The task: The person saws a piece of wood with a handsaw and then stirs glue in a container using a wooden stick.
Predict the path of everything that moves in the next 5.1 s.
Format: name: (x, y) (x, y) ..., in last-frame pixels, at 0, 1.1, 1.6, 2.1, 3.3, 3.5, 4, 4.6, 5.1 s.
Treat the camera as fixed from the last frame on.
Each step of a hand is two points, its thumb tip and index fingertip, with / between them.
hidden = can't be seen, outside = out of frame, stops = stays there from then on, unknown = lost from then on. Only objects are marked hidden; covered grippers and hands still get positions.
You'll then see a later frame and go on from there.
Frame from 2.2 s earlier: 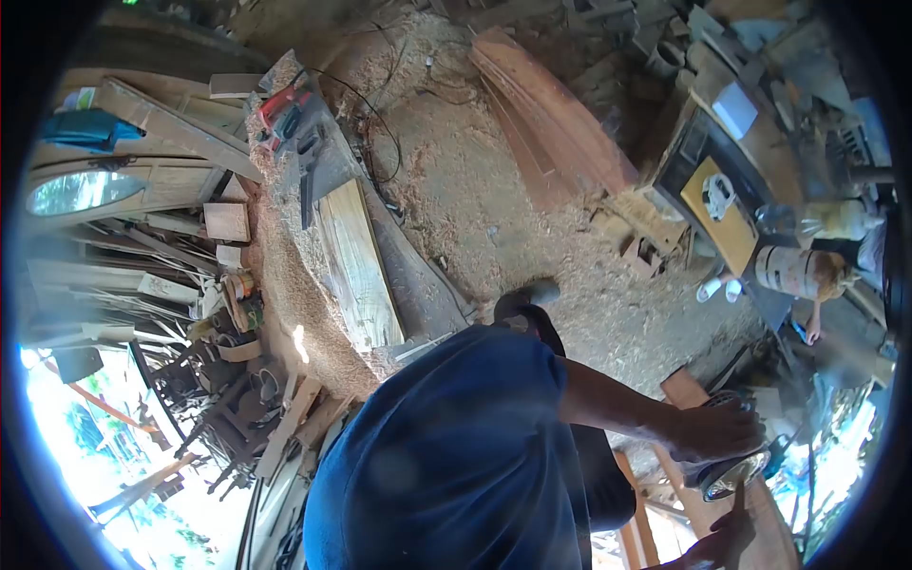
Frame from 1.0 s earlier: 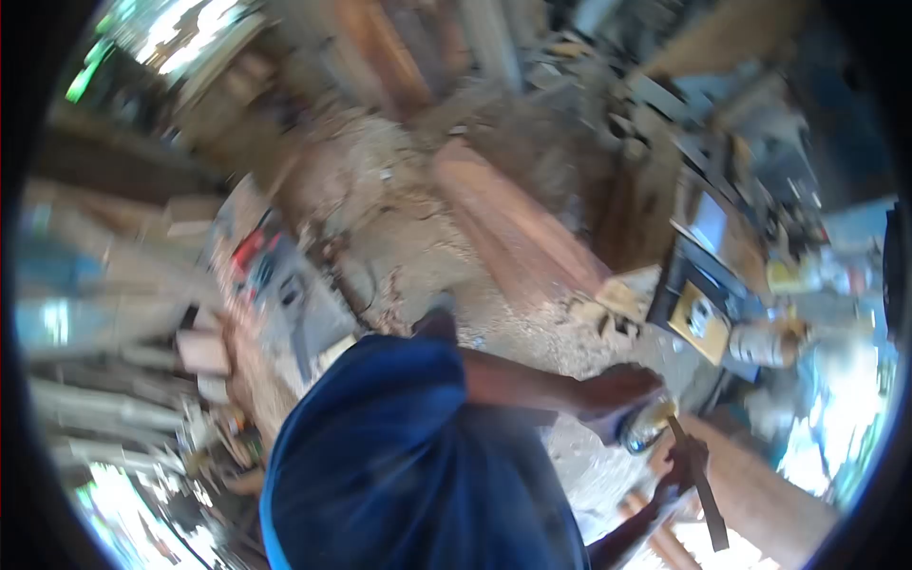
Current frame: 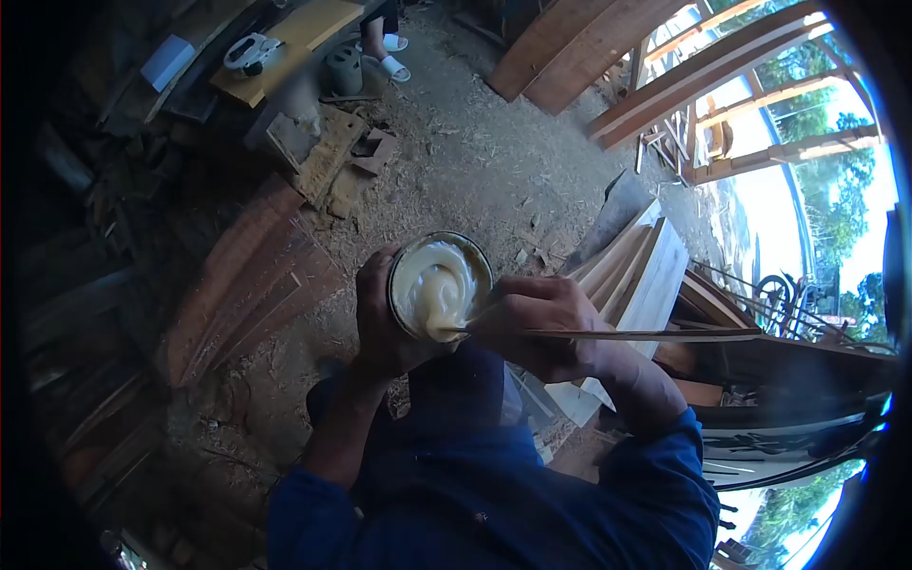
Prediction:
metal can of glue: (437, 289) (494, 546) outside outside (492, 545) (485, 539) (463, 508) (462, 505) (531, 500)
flat wooden stirring stick: (598, 335) (581, 518) outside outside (678, 530) (666, 530) (627, 516) (621, 510) (693, 469)
left hand: (464, 334)/(394, 245) (528, 543)/(457, 543) (487, 569)/outside outside (526, 535)/(448, 555) (515, 533)/(427, 550) (502, 504)/(423, 514) (502, 506)/(425, 499) (550, 509)/(488, 495)
right hand: (490, 314)/(481, 303) (546, 544)/(546, 543) outside outside outside outside (527, 550)/(518, 557) (533, 550)/(523, 554) (605, 510)/(601, 512)

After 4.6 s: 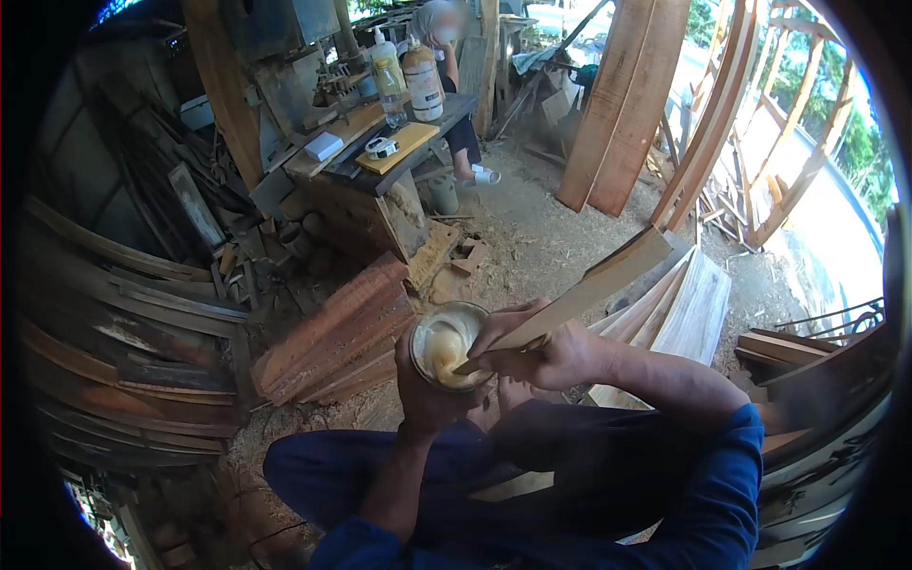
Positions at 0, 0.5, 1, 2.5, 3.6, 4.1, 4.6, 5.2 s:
metal can of glue: (453, 349) (496, 314) (478, 353) (476, 340) (477, 342) (485, 351) (485, 352) (492, 352)
flat wooden stirring stick: (566, 306) (620, 257) (528, 250) (578, 282) (585, 283) (574, 263) (555, 274) (557, 267)
left hand: (494, 384)/(425, 320) (527, 361)/(456, 277) (512, 380)/(444, 313) (506, 379)/(431, 309) (512, 387)/(448, 314) (510, 386)/(450, 321) (513, 389)/(457, 319) (522, 386)/(463, 317)
right hand: (488, 347)/(475, 338) (535, 281)/(526, 273) (511, 321)/(507, 303) (499, 323)/(488, 314) (513, 327)/(503, 318) (506, 317)/(494, 309) (523, 337)/(515, 332) (529, 323)/(527, 323)

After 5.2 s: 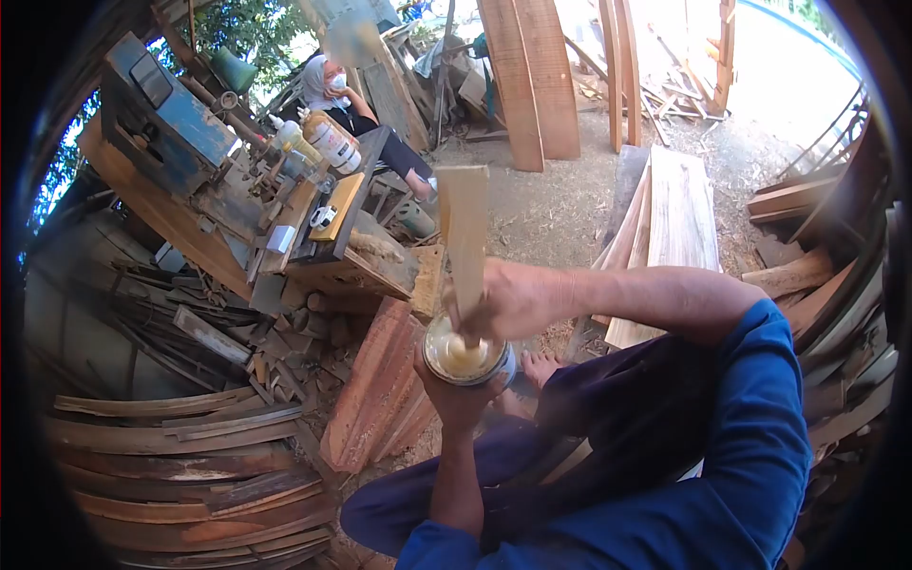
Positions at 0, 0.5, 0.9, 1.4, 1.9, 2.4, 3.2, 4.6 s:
metal can of glue: (467, 352) (459, 345) (441, 339) (432, 348) (442, 350) (436, 346) (449, 348) (465, 357)
flat wooden stirring stick: (465, 256) (496, 221) (510, 261) (534, 274) (522, 261) (522, 264) (469, 274) (438, 258)
left hand: (508, 370)/(430, 333) (504, 368)/(414, 335) (490, 361)/(404, 332) (485, 367)/(388, 334) (494, 373)/(391, 341) (500, 373)/(400, 337) (499, 366)/(407, 338) (512, 376)/(411, 341)
right hand: (463, 318)/(463, 319) (470, 310)/(458, 307) (455, 318)/(443, 321) (462, 331)/(448, 327) (458, 327)/(438, 320) (452, 335)/(442, 333) (462, 331)/(454, 325) (460, 317)/(464, 303)

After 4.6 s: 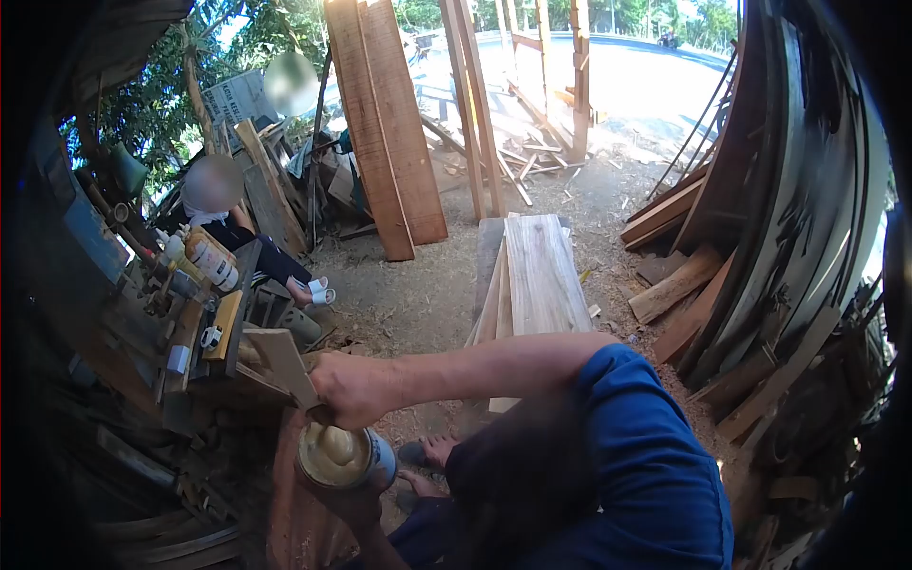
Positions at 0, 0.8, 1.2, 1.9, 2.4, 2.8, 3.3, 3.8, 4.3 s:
metal can of glue: (343, 456) (338, 458) (340, 448) (334, 451) (361, 456) (330, 446) (340, 448) (351, 455) (323, 459)
flat wooden stirring stick: (295, 378) (298, 393) (315, 363) (330, 350) (299, 383) (330, 341) (324, 326) (287, 369) (324, 405)
right hand: (323, 425)/(325, 412) (324, 447)/(310, 443) (309, 443)/(303, 441) (323, 426)/(316, 423) (325, 433)/(321, 427) (313, 427)/(305, 421) (321, 412)/(312, 408) (326, 435)/(315, 431) (310, 460)/(301, 457)

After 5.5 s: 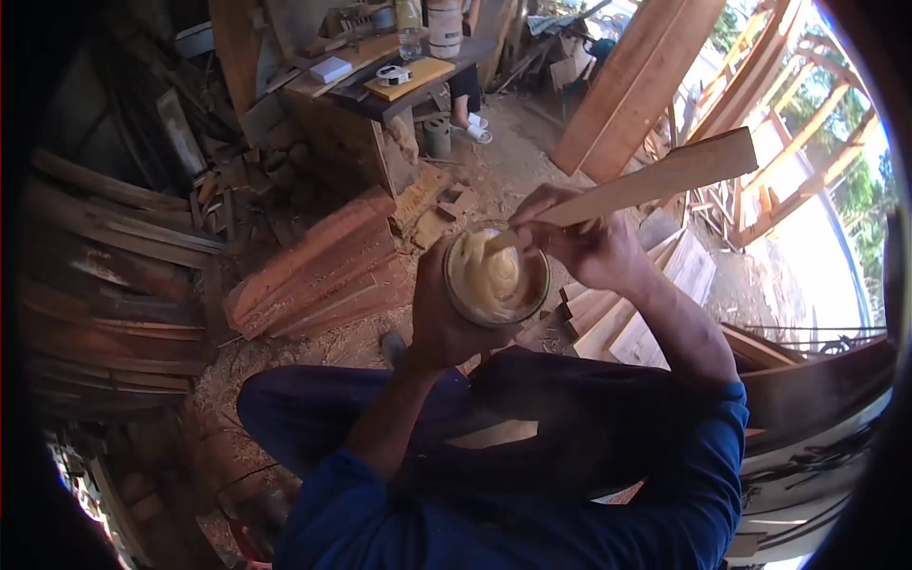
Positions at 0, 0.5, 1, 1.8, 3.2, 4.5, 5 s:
metal can of glue: (496, 275) (504, 274) (512, 287) (495, 271) (501, 272) (516, 284) (520, 295)
flat wooden stirring stick: (620, 194) (633, 208) (627, 205) (639, 287) (589, 232) (689, 220) (614, 225)
left hand: (513, 320)/(453, 230) (523, 317)/(464, 232) (531, 332)/(469, 238) (524, 329)/(450, 232) (512, 304)/(469, 234) (539, 335)/(485, 250) (537, 330)/(485, 250)
right hand: (529, 247)/(524, 236) (541, 247)/(535, 241) (542, 264)/(535, 256) (541, 271)/(538, 260) (548, 243)/(547, 248) (599, 241)/(592, 215) (549, 267)/(548, 256)

